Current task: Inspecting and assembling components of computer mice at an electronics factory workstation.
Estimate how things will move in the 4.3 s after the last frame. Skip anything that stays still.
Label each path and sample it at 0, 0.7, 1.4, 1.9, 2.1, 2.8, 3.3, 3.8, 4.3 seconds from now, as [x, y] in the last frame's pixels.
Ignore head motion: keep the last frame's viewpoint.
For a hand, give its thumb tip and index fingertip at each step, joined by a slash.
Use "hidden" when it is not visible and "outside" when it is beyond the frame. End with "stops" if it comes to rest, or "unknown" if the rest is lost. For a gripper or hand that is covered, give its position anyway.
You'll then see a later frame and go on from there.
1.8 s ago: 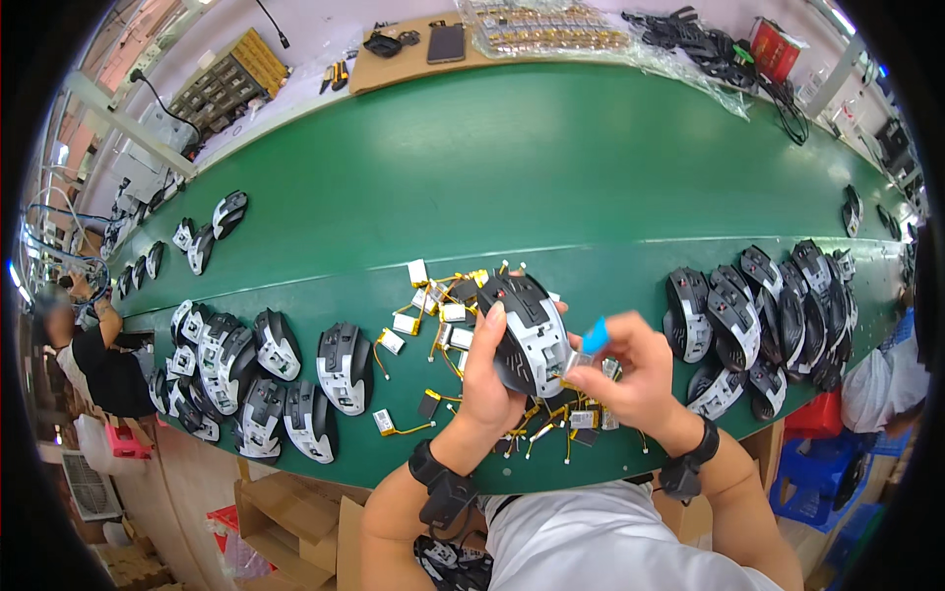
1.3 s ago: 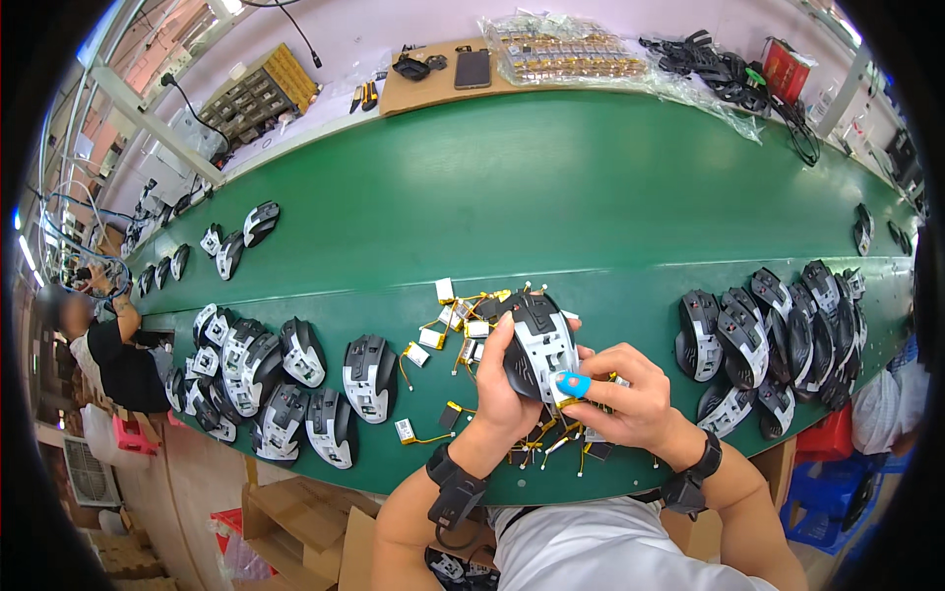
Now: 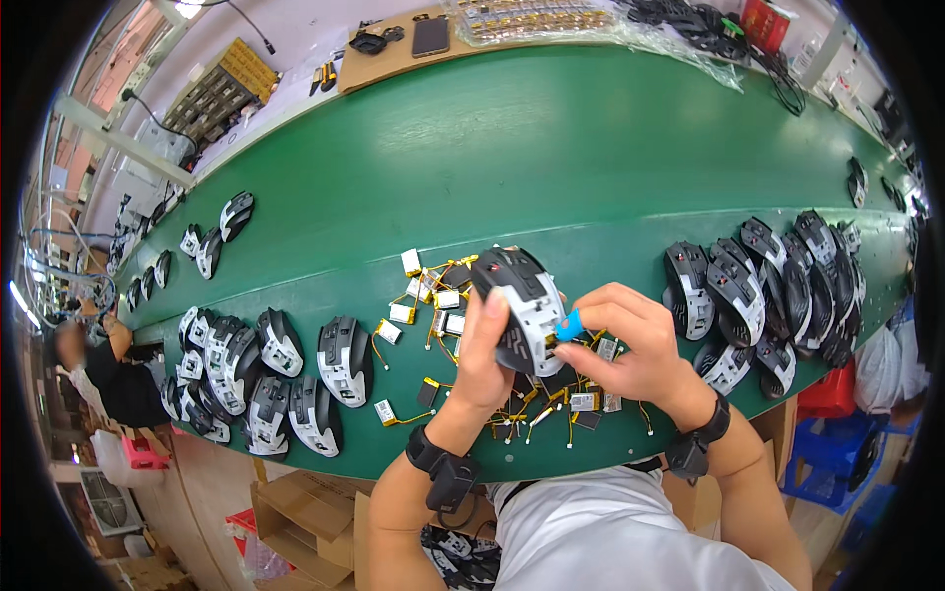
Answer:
black and silver computer mouse: [520, 309] [512, 308] [497, 305] [500, 306] [517, 319] [509, 217] [508, 137] stops
small silver and yellow wired battery: [555, 341] [552, 327] [548, 310] [553, 319] [572, 338] [525, 247] [523, 147] stops
left hand: [477, 290]/[533, 274] [565, 352]/[454, 247] [462, 314]/[487, 259] [470, 316]/[496, 259] [493, 330]/[515, 270] [478, 197]/[492, 179] [542, 285]/[541, 272] [550, 292]/[545, 279] [556, 299]/[548, 300]
right hand: [562, 350]/[576, 325] [577, 308]/[579, 305] [583, 347]/[568, 333] [589, 374]/[592, 372] [596, 370]/[588, 368] [599, 306]/[594, 292] [573, 319]/[568, 257] [558, 364]/[561, 270] [578, 337]/[558, 276]

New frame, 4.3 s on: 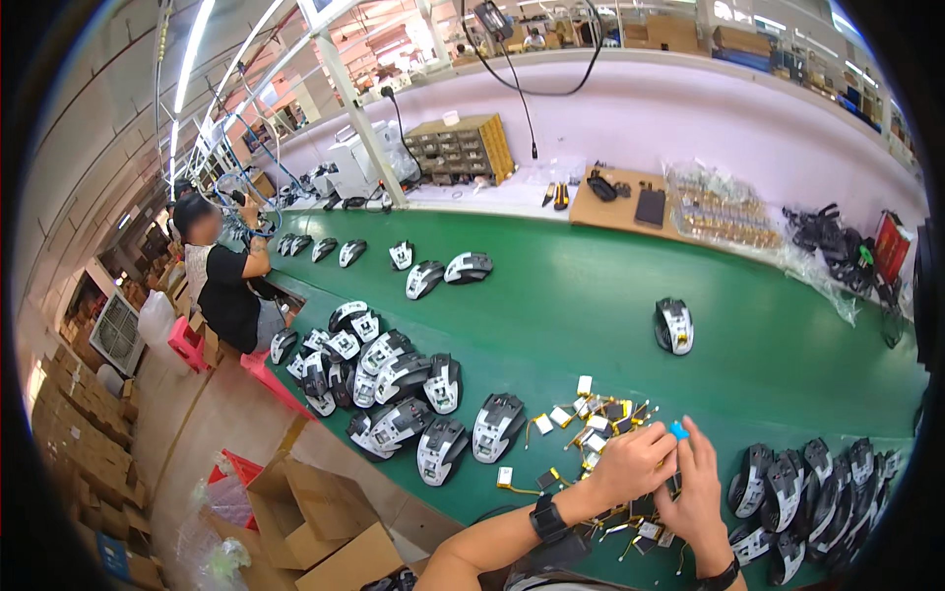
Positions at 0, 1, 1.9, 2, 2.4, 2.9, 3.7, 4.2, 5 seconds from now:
black and silver computer mouse: [468, 267] [468, 267] [468, 267] [468, 267] [468, 267] [468, 267] [468, 267] [503, 281] [554, 301]
left hand: [671, 449]/[667, 448] [676, 424]/[687, 433] [663, 440]/[676, 437] [670, 451]/[679, 448] [682, 487]/[690, 470] [647, 404]/[648, 410] [510, 345]/[500, 336] [508, 276]/[493, 243] [543, 319]/[536, 281]
right hand: [668, 484]/[680, 434] [672, 482]/[674, 434] [647, 493]/[670, 440] [649, 493]/[670, 441] [662, 487]/[678, 439] [645, 495]/[658, 461] [637, 496]/[646, 472] [640, 492]/[642, 470] [625, 481]/[637, 451]

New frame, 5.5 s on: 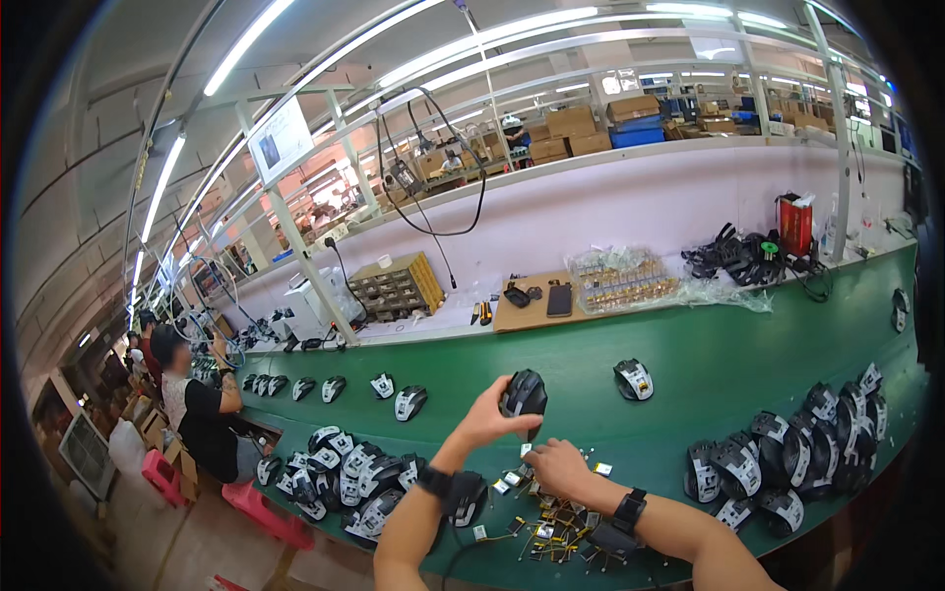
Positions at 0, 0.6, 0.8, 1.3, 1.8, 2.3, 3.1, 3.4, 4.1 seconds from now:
black and silver computer mouse: [523, 402] [555, 444] [563, 455] [574, 462] [577, 470] [571, 463] [566, 459] [556, 457] [563, 463]
small silver and yellow wired battery: hidden [600, 461] [598, 465] [600, 461] hidden hidden hidden [590, 504] hidden
left hand: [538, 420]/[524, 383] [527, 438]/[555, 431] [548, 459]/[565, 447] [554, 455]/[589, 457] [567, 466]/[589, 469] [548, 461]/[584, 464] [534, 464]/[574, 456] [521, 464]/[561, 452] [532, 474]/[572, 467]
right hand: [541, 474]/[534, 465] [604, 455]/[598, 450] [606, 470]/[608, 459] [609, 492]/[610, 465] [604, 502]/[597, 486] [598, 511]/[593, 495] [587, 508]/[595, 492] [589, 515]/[595, 493] [588, 517]/[597, 507]

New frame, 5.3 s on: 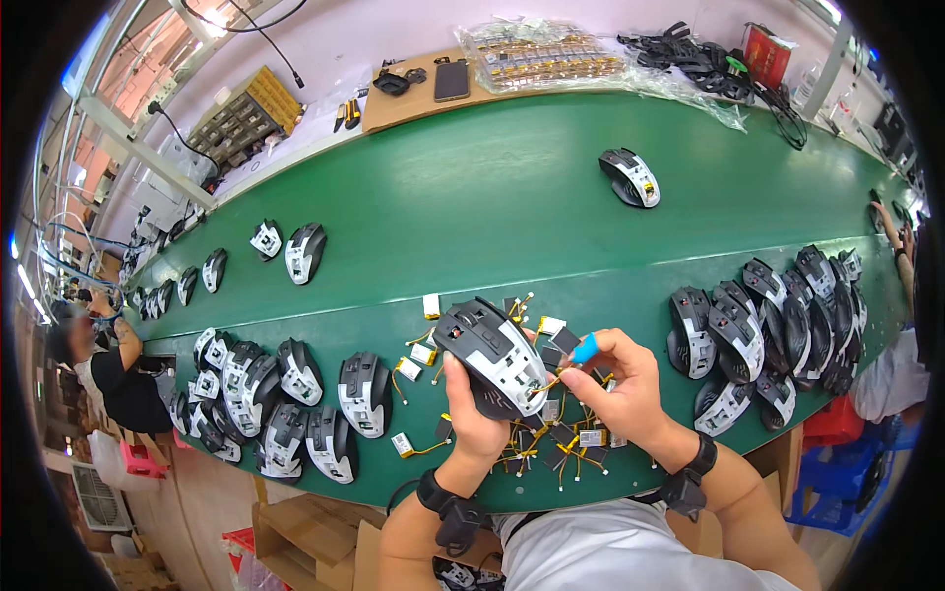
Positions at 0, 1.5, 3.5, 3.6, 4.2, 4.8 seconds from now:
black and silver computer mouse: [492, 358] [513, 354] [511, 342] [512, 342] [522, 344] [522, 342]
small silver and yellow wired battery: [569, 366] [543, 398] [542, 363] [542, 364] [551, 369] [536, 372]
left hand: [443, 356]/[498, 313] [462, 336]/[522, 317] [469, 344]/[512, 310] [470, 344]/[514, 312] [483, 344]/[526, 317] [482, 335]/[528, 315]
right hand: [563, 375]/[569, 360] [550, 415]/[553, 394] [570, 400]/[560, 379] [571, 400]/[560, 380] [573, 395]/[570, 379] [567, 391]/[563, 376]

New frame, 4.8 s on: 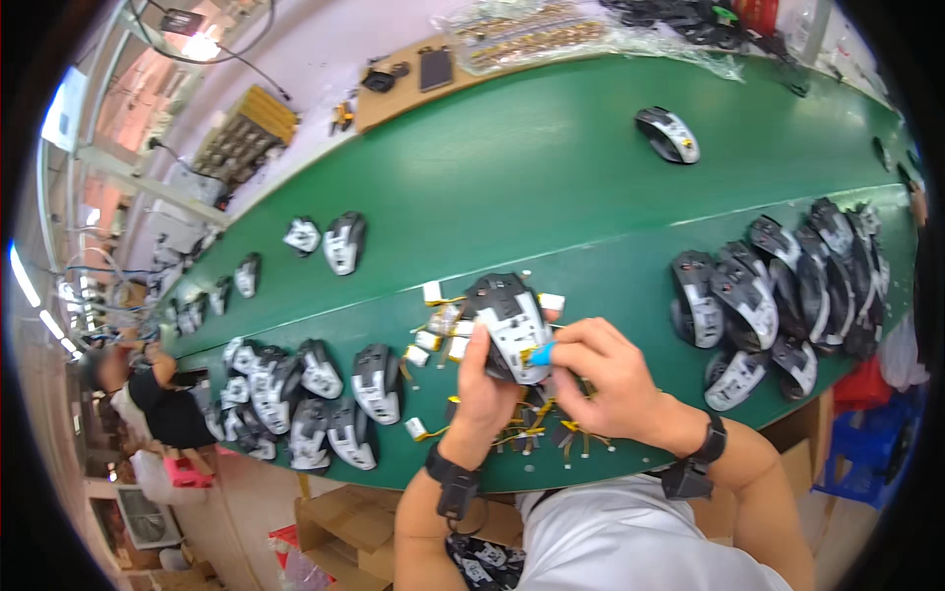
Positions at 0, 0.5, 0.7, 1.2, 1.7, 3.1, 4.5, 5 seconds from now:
black and silver computer mouse: [509, 327] [501, 209] [480, 216] [608, 246] stops
black and silver computer mouse: [344, 242] [344, 242] [344, 242] [344, 242] [344, 242] [436, 252] [518, 321] [532, 308]
small silver and yellow wired battery: [529, 355] [512, 217] [545, 219] [630, 229] stops
small silver and yellow wired battery: hidden hidden hidden hidden hidden hidden [614, 292] [596, 312]
left hand: [473, 322]/[522, 298] [492, 221]/[482, 212] [492, 242]/[463, 208] outside outside [459, 246]/[464, 232] [519, 326]/[545, 283] [524, 311]/[527, 275]
right hand: [562, 371]/[554, 358] [567, 358]/[563, 345] [560, 350]/[554, 328] [568, 370]/[556, 337] [571, 366]/[560, 333] [572, 339]/[568, 332] [600, 296]/[606, 293] [602, 316]/[601, 297]

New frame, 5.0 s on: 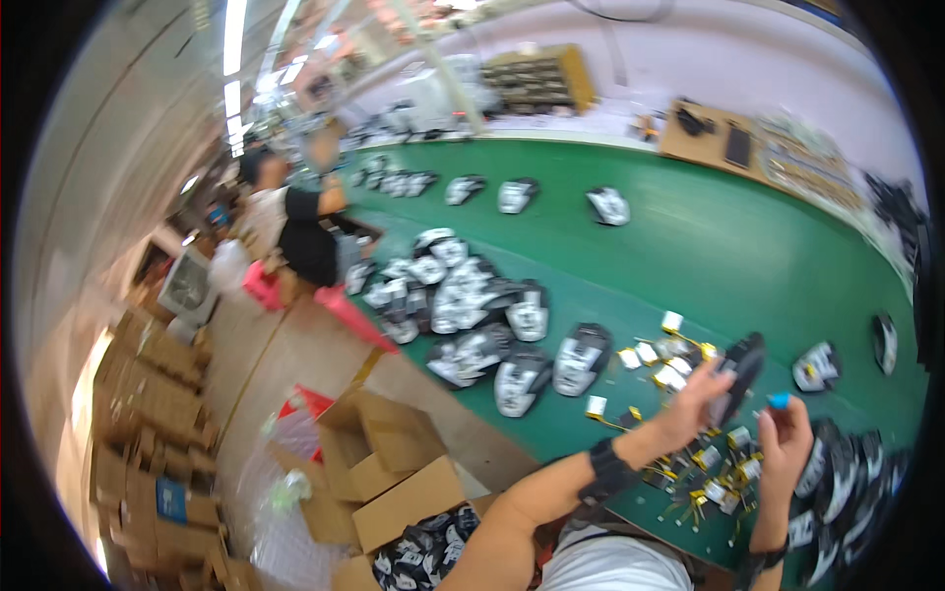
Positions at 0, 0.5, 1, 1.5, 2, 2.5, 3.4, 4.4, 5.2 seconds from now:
black and silver computer mouse: [735, 378] [728, 374] [722, 406] [723, 426] [715, 423] [725, 417] [728, 416] [717, 402] [713, 398]
small silver and yellow wired battery: [763, 410] [748, 416] hidden hidden hidden hidden hidden hidden [745, 419]
left hand: [724, 377]/[732, 353] [721, 389]/[732, 363] [730, 445]/[757, 384] [727, 452]/[758, 415] [724, 417]/[755, 405] [731, 431]/[757, 403] [732, 385]/[760, 382] [727, 376]/[739, 372] [703, 361]/[736, 369]
right hand: [763, 416]/[771, 402] [742, 426]/[753, 405] [784, 407]/[790, 394] [771, 407]/[778, 404] [769, 421]/[773, 411] [772, 416]/[784, 392] [777, 421]/[796, 389] [733, 446]/[743, 412] [727, 447]/[742, 421]

